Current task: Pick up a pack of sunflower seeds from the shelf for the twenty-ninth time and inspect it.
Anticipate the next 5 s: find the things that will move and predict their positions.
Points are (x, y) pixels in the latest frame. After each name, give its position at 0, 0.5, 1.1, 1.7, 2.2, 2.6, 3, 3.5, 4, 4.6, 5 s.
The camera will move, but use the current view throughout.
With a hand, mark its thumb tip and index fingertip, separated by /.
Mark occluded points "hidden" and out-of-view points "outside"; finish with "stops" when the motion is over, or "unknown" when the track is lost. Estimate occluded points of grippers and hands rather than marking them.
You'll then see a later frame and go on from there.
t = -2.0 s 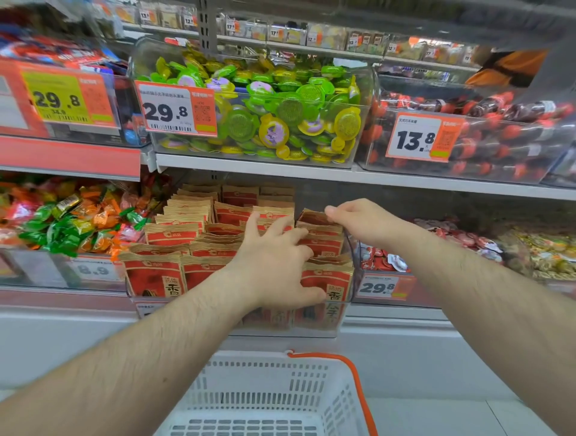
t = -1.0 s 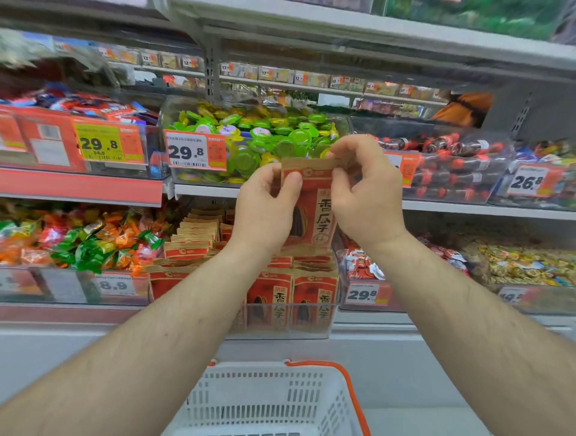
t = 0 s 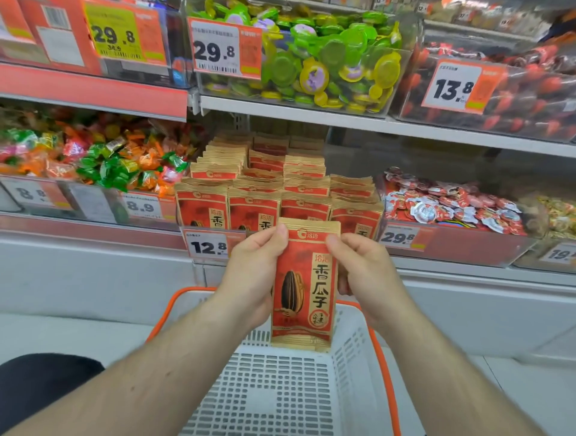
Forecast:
red and tan sunflower seed pack: (305, 284) (307, 257) (288, 282) (303, 302) (296, 291) (288, 285) (294, 293) (291, 305) (294, 309) (287, 303) (292, 302)
left hand: (284, 226)/(304, 230) (294, 244)/(302, 238) (312, 270)/(306, 259) (309, 286)/(323, 278) (300, 270)/(308, 271) (301, 267)/(314, 258) (294, 265)/(320, 255) (317, 264)/(311, 268) (298, 272)/(304, 271) (283, 262)/(287, 266) (304, 251)/(321, 262)
right hand: (325, 238)/(316, 254) (309, 269)/(309, 261) (293, 307)/(302, 293) (315, 257)/(311, 276) (308, 312)/(321, 320) (297, 297)/(327, 298) (319, 263)/(318, 274) (303, 271)/(300, 283) (306, 272)/(300, 292) (308, 320)/(316, 324) (288, 312)/(298, 261)

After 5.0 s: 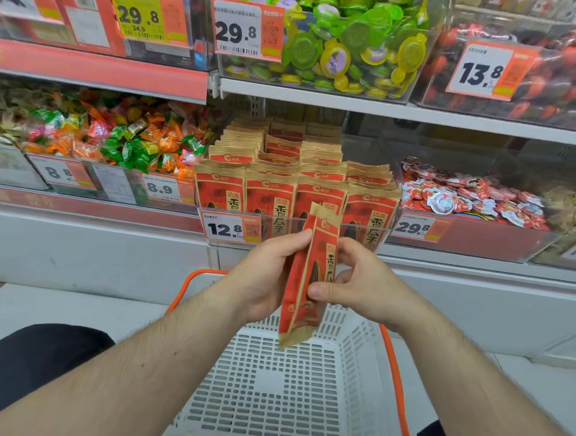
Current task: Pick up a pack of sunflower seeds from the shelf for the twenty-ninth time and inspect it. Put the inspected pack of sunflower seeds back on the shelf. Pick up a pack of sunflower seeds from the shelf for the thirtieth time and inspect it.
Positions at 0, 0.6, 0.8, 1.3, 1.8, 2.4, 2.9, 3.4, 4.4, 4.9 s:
red and tan sunflower seed pack: (311, 274) (394, 169) (440, 116) (375, 146) (354, 164) (355, 152) stops
red and tan sunflower seed pack: hidden hidden hidden hidden hidden (363, 174) (375, 159) (374, 134) (316, 260) (319, 242)
left hand: (320, 234)/(335, 246) (356, 118)/(369, 146) (345, 127)/(357, 133) (374, 178)/(368, 169) (378, 183)/(367, 176) (375, 187)/(359, 188) (376, 161)/(361, 151) (374, 79)/(384, 78) (298, 206)/(314, 210) (303, 212)/(318, 214)
right hand: (302, 291)/(313, 245) (417, 162)/(415, 161) (459, 124)/(462, 118) (390, 143)/(392, 137) (371, 136)/(372, 143) (364, 172)/(360, 171) (384, 145)/(374, 146) (403, 86)/(428, 73) (343, 215)/(335, 231) (337, 226)/(336, 249)

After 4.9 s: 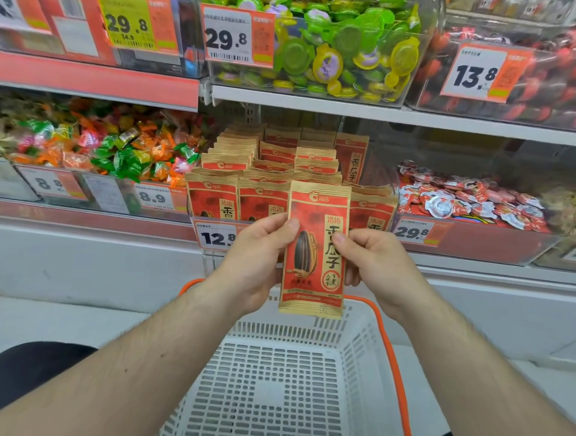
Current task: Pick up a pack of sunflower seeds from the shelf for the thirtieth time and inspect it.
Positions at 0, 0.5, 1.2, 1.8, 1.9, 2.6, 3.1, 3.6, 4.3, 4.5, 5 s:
red and tan sunflower seed pack: (315, 250) (319, 231) (303, 274) (313, 281) (306, 271) (300, 259) (306, 265) (305, 268) (304, 271) (306, 288) (316, 295)
left hand: (298, 220)/(314, 221) (302, 229)/(313, 219) (324, 259)/(325, 243) (323, 266)/(333, 255) (320, 257)/(325, 249) (301, 246)/(316, 238) (303, 232)/(321, 232) (292, 227)/(316, 226) (318, 244)/(315, 245) (324, 281)/(320, 257) (319, 289)/(334, 261)
right hand: (333, 234)/(333, 257) (327, 257)/(319, 248) (322, 250)/(322, 269) (329, 238)/(324, 258) (315, 256)/(327, 275) (308, 295)/(319, 294) (308, 268)/(317, 252) (334, 236)/(334, 257) (312, 312)/(323, 296) (310, 280)/(322, 285) (325, 253)/(326, 273)

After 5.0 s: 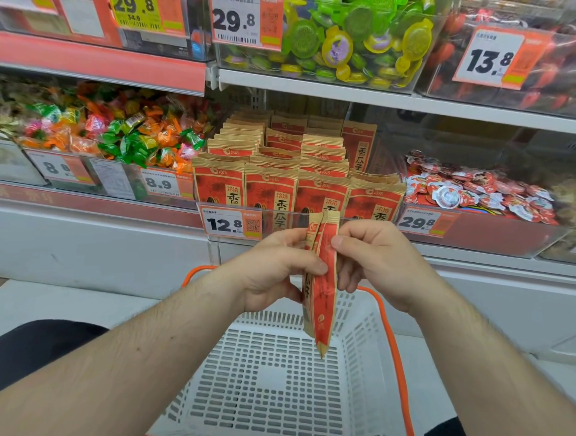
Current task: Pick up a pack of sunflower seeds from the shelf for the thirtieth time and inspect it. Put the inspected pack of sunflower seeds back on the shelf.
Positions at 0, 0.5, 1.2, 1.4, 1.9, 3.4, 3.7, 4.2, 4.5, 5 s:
red and tan sunflower seed pack: (321, 280) (309, 256) (314, 258) (321, 262) (383, 192) (363, 138) stops
red and tan sunflower seed pack: hidden hidden hidden hidden hidden (378, 165) (378, 165) (365, 156) (368, 142) (423, 63)
left hand: (325, 274)/(340, 248) (308, 242)/(310, 231) (316, 288)/(331, 210) (310, 285)/(345, 223) (333, 194)/(350, 188) (367, 198)/(373, 174) (366, 196)/(372, 177) (367, 197)/(369, 176) (371, 191)/(369, 169) (390, 54)/(387, 53)
right hand: (331, 239)/(331, 259) (324, 294)/(335, 304) (321, 310)/(314, 227) (312, 292)/(316, 229) (376, 202)/(374, 202) (367, 135)/(374, 139) (352, 156)/(353, 157) (363, 152)/(363, 156) (369, 131)/(366, 139) (417, 45)/(415, 54)

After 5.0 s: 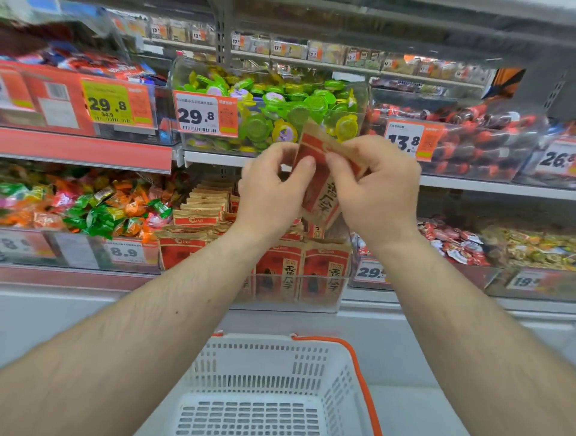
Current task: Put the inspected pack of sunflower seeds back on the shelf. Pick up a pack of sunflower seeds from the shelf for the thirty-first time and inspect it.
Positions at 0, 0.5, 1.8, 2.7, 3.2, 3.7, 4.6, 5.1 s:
red and tan sunflower seed pack: (324, 178) (264, 313) (257, 296) (252, 341) (256, 340) (234, 315) (242, 328) (254, 341)
left hand: (314, 155)/(313, 152) (260, 261)/(275, 261) (256, 273)/(264, 264) (274, 319)/(278, 285) (268, 318)/(279, 289) (239, 289)/(255, 280) (251, 274)/(268, 272) (251, 279)/(278, 277)
right hand: (333, 149)/(333, 154) (279, 263)/(283, 264) (277, 333)/(278, 303) (278, 291)/(273, 300) (275, 289)/(280, 309) (272, 349)/(278, 359) (235, 356)/(268, 311) (284, 291)/(280, 305)

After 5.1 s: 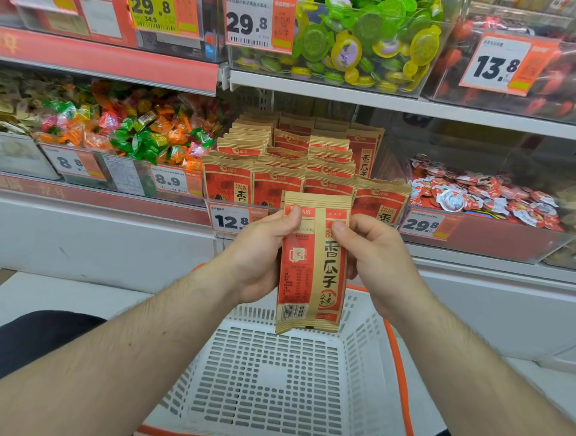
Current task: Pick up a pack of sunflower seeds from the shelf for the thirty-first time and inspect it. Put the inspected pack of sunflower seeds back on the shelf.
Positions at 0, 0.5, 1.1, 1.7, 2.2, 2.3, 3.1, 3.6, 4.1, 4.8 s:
red and tan sunflower seed pack: (313, 263) (304, 249) (307, 265) (311, 276) (306, 257) (304, 257) (361, 211) (443, 114) (378, 158) (365, 153)
left hand: (302, 208)/(327, 212) (273, 195)/(305, 208) (319, 241)/(316, 231) (323, 261)/(330, 237) (310, 233)/(306, 227) (313, 237)/(310, 226) (352, 164)/(369, 180) (367, 171)/(360, 146) (373, 205)/(378, 182) (369, 198)/(374, 179)
right hand: (334, 226)/(327, 241) (310, 263)/(308, 260) (307, 247)/(313, 258) (319, 245)/(326, 267) (315, 296)/(322, 307) (313, 297)/(324, 302) (385, 191)/(378, 202) (455, 127)/(459, 115) (387, 156)/(384, 153) (353, 156)/(360, 153)

